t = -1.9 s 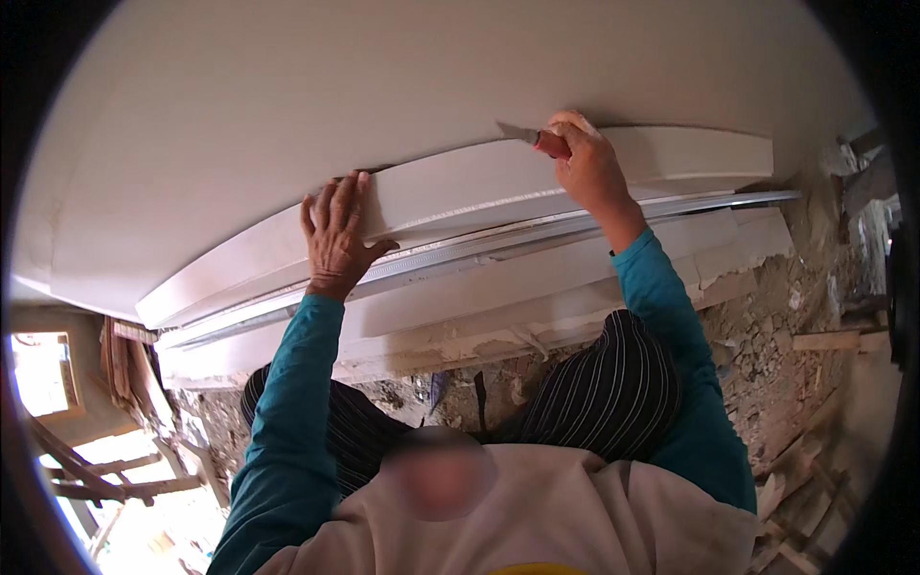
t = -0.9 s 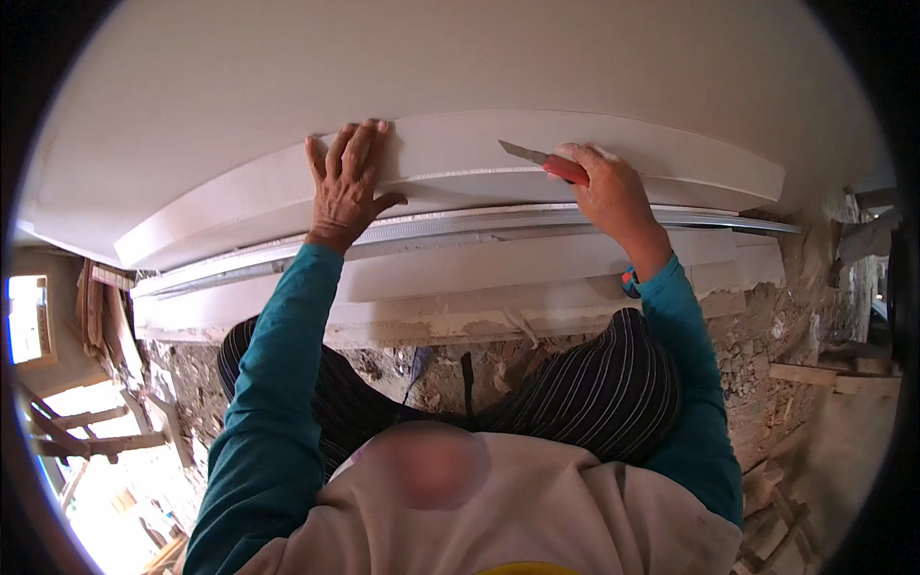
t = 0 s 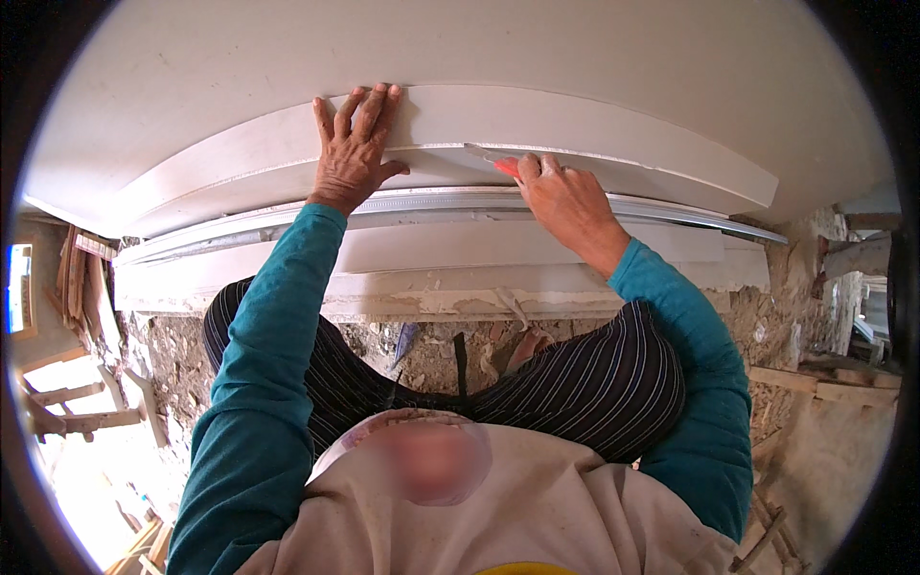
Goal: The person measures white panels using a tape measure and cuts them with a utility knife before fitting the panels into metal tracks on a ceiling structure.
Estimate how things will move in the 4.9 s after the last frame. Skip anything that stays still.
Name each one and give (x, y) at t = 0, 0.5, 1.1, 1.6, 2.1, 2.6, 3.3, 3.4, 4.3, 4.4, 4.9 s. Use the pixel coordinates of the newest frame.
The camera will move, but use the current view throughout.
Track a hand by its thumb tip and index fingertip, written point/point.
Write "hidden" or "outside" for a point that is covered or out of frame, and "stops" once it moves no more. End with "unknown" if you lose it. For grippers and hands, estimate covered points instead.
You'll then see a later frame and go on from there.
red utility knife: (502, 164) (523, 164) (649, 179) (704, 199) (710, 201) (754, 213) (693, 161) (595, 149) (544, 125) (544, 115) (142, 202)
narrow white drywall strip: (453, 115) (477, 117) (526, 124) (526, 136) (534, 142) (546, 134) (454, 121) (448, 127) (339, 127) (314, 117) (255, 132)
left hand: (405, 173)/(399, 90) (408, 172)/(396, 94) (395, 168)/(381, 94) (387, 171)/(380, 98) (389, 172)/(372, 100) (383, 164)/(366, 92) (395, 168)/(379, 98) (393, 178)/(374, 110) (273, 139)/(260, 191) (268, 138)/(254, 192) (285, 140)/(262, 187)
right hand: (535, 180)/(540, 163) (557, 186)/(562, 173) (670, 200)/(676, 192) (707, 214)/(711, 208) (720, 216)/(727, 209) (755, 228)/(762, 221) (680, 165)/(682, 150) (576, 149)/(585, 120) (526, 150)/(536, 109) (525, 140)/(534, 101) (150, 209)/(148, 196)

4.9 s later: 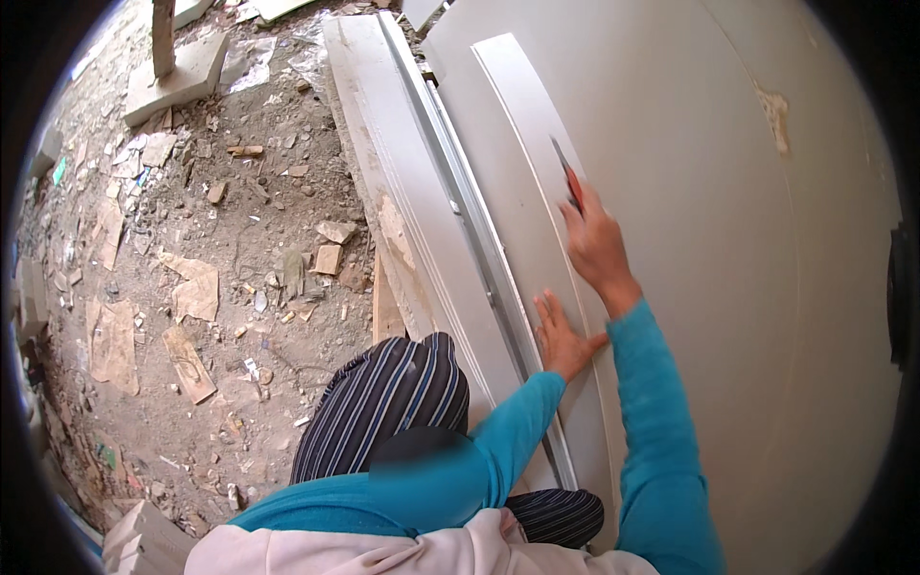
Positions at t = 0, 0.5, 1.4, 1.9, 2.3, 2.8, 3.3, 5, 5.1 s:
red utility knife: (571, 180) (485, 60) (481, 60) (496, 87) (502, 104) (515, 130) (538, 192) (586, 358) (587, 361)
narrow white drywall strip: (602, 295) (590, 203) (555, 116) (576, 178) (590, 224) (602, 265) (601, 304) (607, 318) (607, 321)
left hand: (601, 333)/(544, 294) (602, 341)/(549, 301) (606, 343)/(557, 300) (604, 344)/(571, 313) (606, 342)/(583, 317) (606, 345)/(590, 324) (595, 345)/(585, 327) (585, 285)/(557, 312) (586, 285)/(557, 311)
right hand: (569, 205)/(574, 188) (485, 76)/(498, 75) (481, 77)/(489, 76) (496, 98)/(506, 106) (503, 121)/(513, 130) (516, 158)/(526, 153) (540, 227)/(549, 220) (586, 383)/(591, 379) (587, 386)/(592, 383)

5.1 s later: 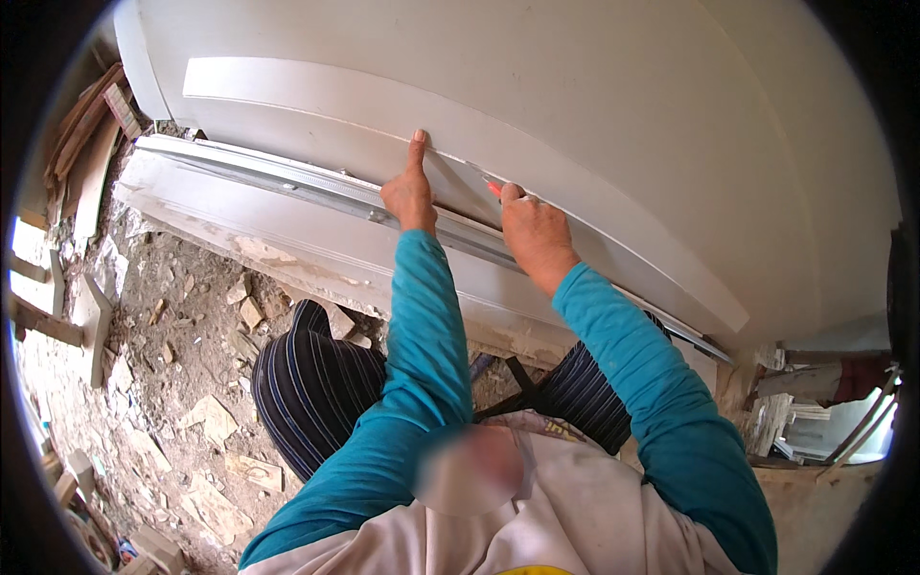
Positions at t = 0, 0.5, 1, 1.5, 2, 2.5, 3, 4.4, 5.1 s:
red utility knife: (493, 187) (513, 196) (572, 224) (581, 230) (584, 233) (580, 236) (585, 246) (523, 222) (513, 204)
narrow white drywall strip: (474, 138) (485, 144) (492, 143) (499, 148) (539, 165) (530, 170) (510, 175) (513, 172) (506, 167)
left hand: (418, 133)/(423, 175) (420, 133)/(418, 174) (417, 137)/(384, 176) (419, 139)/(385, 176) (548, 158)/(536, 118) (475, 186)/(524, 135) (471, 186)/(496, 133) (502, 159)/(496, 139) (514, 155)/(501, 142)
right hand: (516, 207)/(519, 201) (537, 220)/(541, 214) (589, 249)/(591, 244) (598, 252)/(602, 247) (601, 256)/(604, 247) (593, 259)/(598, 246) (596, 267)/(602, 259) (529, 239)/(541, 230) (529, 225)/(536, 221)

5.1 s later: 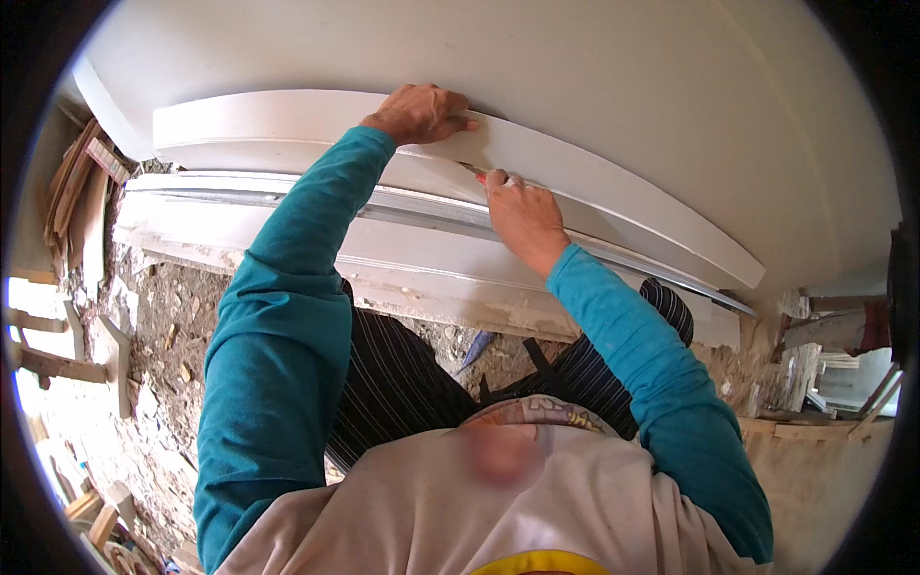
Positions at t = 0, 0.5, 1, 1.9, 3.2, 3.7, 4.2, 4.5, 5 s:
red utility knife: (480, 175) (563, 204) (737, 299) (618, 264) (650, 210) (666, 235) (656, 223) (683, 251) (695, 277)
narrow white drywall strip: (467, 139) (487, 145) (493, 154) (560, 149) hidden outside (494, 51) (577, 165) (570, 246)
wide white drywall panel: (450, 180) (450, 180) (450, 180) (450, 180) (612, 194) (632, 209) stops
left hand: (472, 126)/(458, 115) (472, 126)/(458, 113) (459, 125)/(447, 111) (486, 68)/(462, 56) unknown
right hand: (499, 194)/(507, 188) (577, 220)/(585, 218) (737, 294)/(742, 291) (619, 273)/(632, 268) (643, 201)/(640, 204) (685, 225)/(663, 207) (682, 217)/(661, 206) (703, 245)/(689, 223) (703, 257)/(698, 247)

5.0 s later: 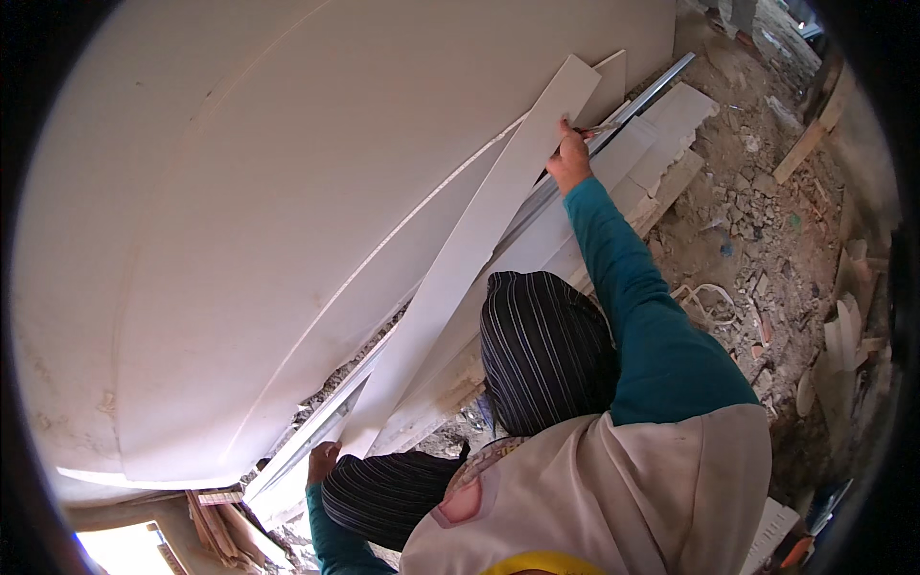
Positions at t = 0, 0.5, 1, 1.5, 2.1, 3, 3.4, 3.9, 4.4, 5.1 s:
red utility knife: (584, 135) (589, 115) (571, 181) (535, 207) (525, 220) (513, 237) (543, 193) (537, 202) (529, 223) (614, 194)
narrow white drywall strip: (453, 280) (431, 273) (464, 260) (462, 256) (461, 260) (461, 255) (463, 245) (474, 251) (472, 262) (499, 246)
left hand: (337, 446)/(334, 445) (447, 338)/(413, 270) (456, 318)/(442, 255) (453, 314)/(450, 252) (450, 308)/(456, 247) (454, 300)/(459, 241) (455, 299)/(456, 238) (460, 306)/(464, 247) (460, 311)/(465, 251) (491, 302)/(481, 250)
right hand: (562, 115)/(552, 111) (566, 95)/(557, 91) (564, 192)/(566, 200) (532, 217)/(538, 224) (528, 227)/(534, 233) (519, 239)/(522, 247) (541, 208)/(544, 219) (533, 218)/(536, 224) (525, 239)/(528, 239) (590, 185)/(596, 188)

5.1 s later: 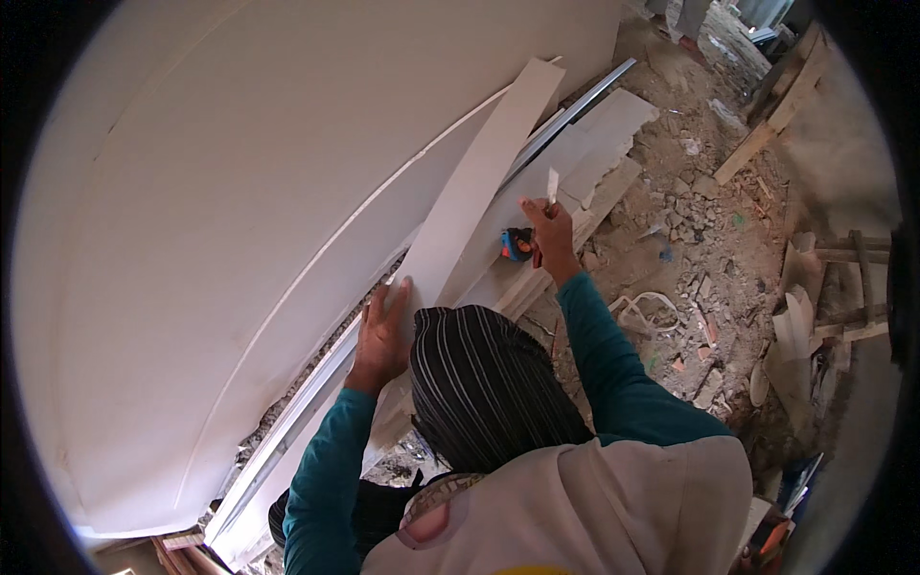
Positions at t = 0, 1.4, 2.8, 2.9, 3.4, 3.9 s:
red utility knife: (549, 210) (537, 188) (403, 247) (375, 257) (293, 250) (339, 225)
narrow white drywall strip: (424, 277) (405, 312) (244, 551) stops
blue and orange tape measure: (517, 244) (517, 244) (408, 265) (377, 262) (328, 278) (344, 268)
left hand: (420, 334)/(406, 280) (420, 354)/(398, 302) (350, 273)/(375, 250) (335, 271)/(365, 250) (301, 282)/(315, 267) (342, 275)/(328, 267)
right hand: (522, 201)/(530, 203) (518, 197)/(534, 201) (395, 258)/(405, 259) (363, 259)/(376, 260) (291, 274)/(296, 255) (326, 248)/(332, 237)

